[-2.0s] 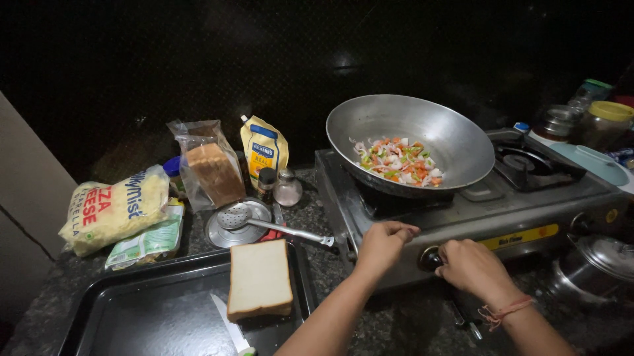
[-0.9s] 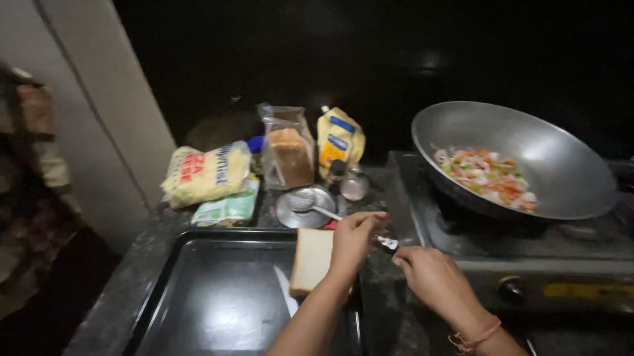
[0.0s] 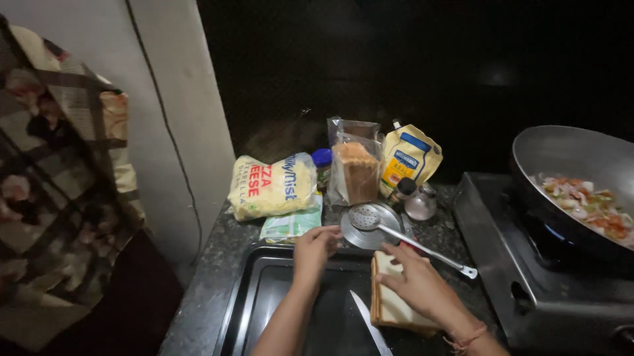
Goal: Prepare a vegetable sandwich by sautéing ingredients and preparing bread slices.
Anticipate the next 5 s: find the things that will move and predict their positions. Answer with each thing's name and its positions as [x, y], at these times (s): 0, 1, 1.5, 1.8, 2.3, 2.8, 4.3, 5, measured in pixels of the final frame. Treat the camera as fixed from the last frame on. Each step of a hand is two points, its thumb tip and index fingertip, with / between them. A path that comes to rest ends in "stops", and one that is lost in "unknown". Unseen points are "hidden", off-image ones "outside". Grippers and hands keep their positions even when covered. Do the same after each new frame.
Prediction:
green and yellow corn packet: [292, 225] [292, 225] [292, 225] [292, 225] [292, 225] [310, 221] [311, 207] [313, 212]
bag of diced mozzarella cheese: [273, 186] [273, 186] [273, 186] [273, 186] [274, 187] [266, 182] [255, 185] [255, 185]
left hand: [330, 236]/[338, 229] [363, 230]/[377, 226] [331, 223]/[339, 219] [289, 208]/[276, 197] [286, 211]/[272, 187] [292, 201]/[279, 179] [303, 206]/[303, 192] [313, 203]/[313, 190]
right hand: [379, 281]/[380, 245] [437, 264]/[458, 240] [389, 250]/[401, 232] [332, 203]/[332, 197] [310, 189]/[311, 199] [313, 189]/[314, 194] [326, 202]/[327, 196] [327, 199]/[332, 188]

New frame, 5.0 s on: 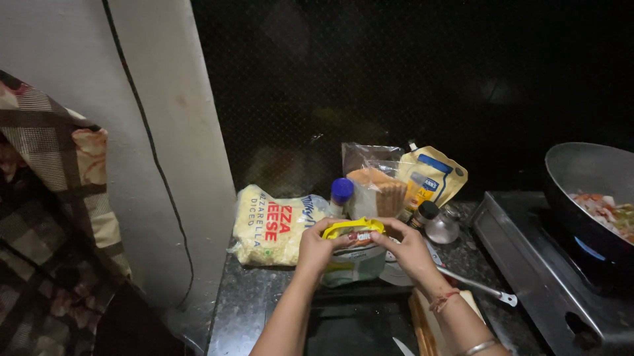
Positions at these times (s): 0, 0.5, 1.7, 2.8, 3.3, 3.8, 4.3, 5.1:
green and yellow corn packet: [354, 253] [356, 253] [355, 250] [355, 248] [358, 251] [365, 260] stops
left hand: [351, 241]/[347, 224] [346, 235]/[348, 223] [335, 224]/[331, 222] [324, 219]/[329, 212] [358, 228]/[347, 204] [377, 231]/[371, 225] [377, 240]/[371, 222] [382, 241]/[368, 226]
right hand: [373, 237]/[372, 221] [389, 216]/[382, 215] [390, 212]/[387, 205] [377, 215]/[378, 210] [375, 218]/[375, 212] [386, 230]/[388, 222] [390, 232]/[390, 221] [394, 236]/[393, 230]

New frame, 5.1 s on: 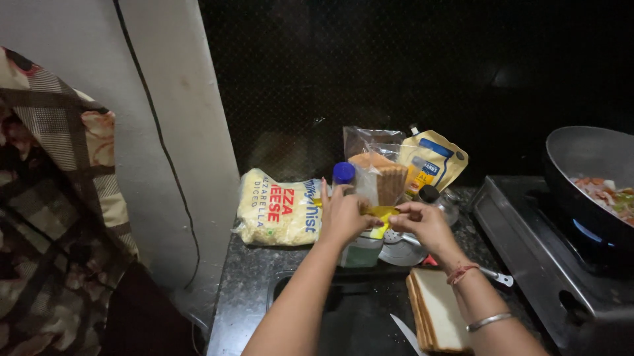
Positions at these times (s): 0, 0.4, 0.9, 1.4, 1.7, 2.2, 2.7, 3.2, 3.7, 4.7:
green and yellow corn packet: [363, 243] [361, 243] [366, 236] [359, 226] [359, 223] [353, 223] stops
steel slotted spoon: [440, 254] [440, 254] [440, 254] [440, 254] [440, 254] [440, 254] [440, 254] [473, 269] [617, 276] outside
left hand: [382, 225]/[368, 211] [379, 226]/[367, 216] [379, 219]/[362, 196] [362, 213]/[344, 183] [359, 223]/[342, 189] [360, 250]/[349, 215] [365, 258]/[354, 224] [397, 278]/[396, 247] [435, 266]/[426, 236] [622, 182]/[582, 170]
right hand: [394, 221]/[393, 215] [388, 225]/[391, 217] [397, 218]/[396, 210] [377, 227]/[383, 202] [373, 228]/[381, 197] [376, 245]/[384, 218] [412, 243]/[418, 223] [461, 265]/[459, 256] [478, 247]/[487, 244] outside

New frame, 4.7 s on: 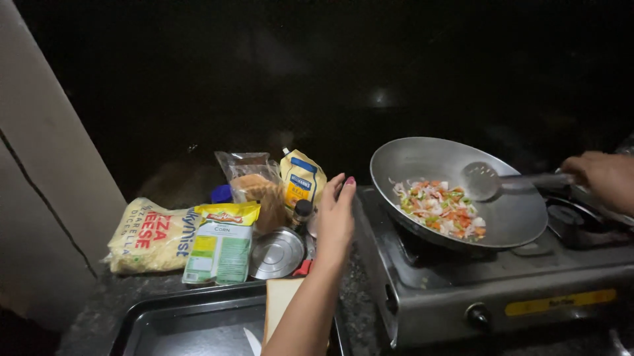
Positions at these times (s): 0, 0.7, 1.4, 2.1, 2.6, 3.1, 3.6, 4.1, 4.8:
steel slotted spoon: [520, 181] [492, 178] [484, 222] [508, 212] [460, 168] [482, 165] [489, 201] [519, 216] [485, 207]
left hand: [349, 182]/[342, 175] [360, 179]/[352, 173] [362, 180]/[355, 174] [361, 179]/[353, 173] [356, 177]/[349, 172] [360, 178]/[354, 172] stops
right hand: [574, 182]/[569, 170] [533, 189]/[538, 197] [547, 220]/[542, 215] [574, 208]/[568, 204] [526, 170]/[505, 164] [562, 173]/[536, 166] [552, 179]/[527, 179] [583, 208]/[565, 205] [536, 204]/[542, 201]

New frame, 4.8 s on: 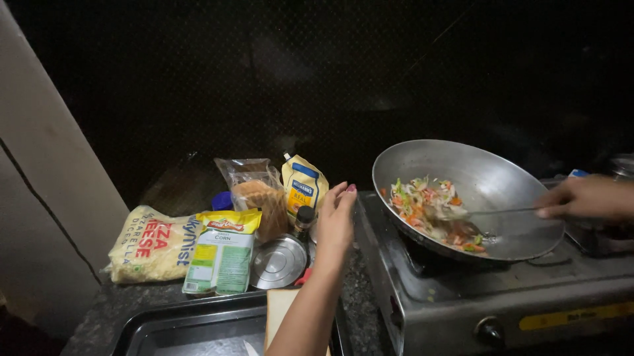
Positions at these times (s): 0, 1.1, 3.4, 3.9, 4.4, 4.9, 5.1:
steel slotted spoon: [485, 213] [526, 183] [505, 213] [501, 214] [481, 176] [534, 182] [458, 173]
right hand: [538, 210]/[545, 206] [580, 190]/[560, 194] [588, 174]/[563, 165] [555, 211]/[540, 204] [520, 187]/[525, 196] [561, 189]/[568, 179] [516, 182]/[499, 172]

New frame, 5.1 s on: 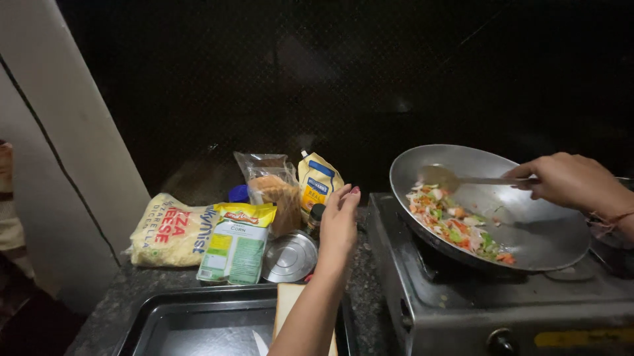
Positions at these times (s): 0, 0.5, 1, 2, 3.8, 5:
steel slotted spoon: [474, 181] [506, 200] [538, 219] [520, 214] hidden hidden

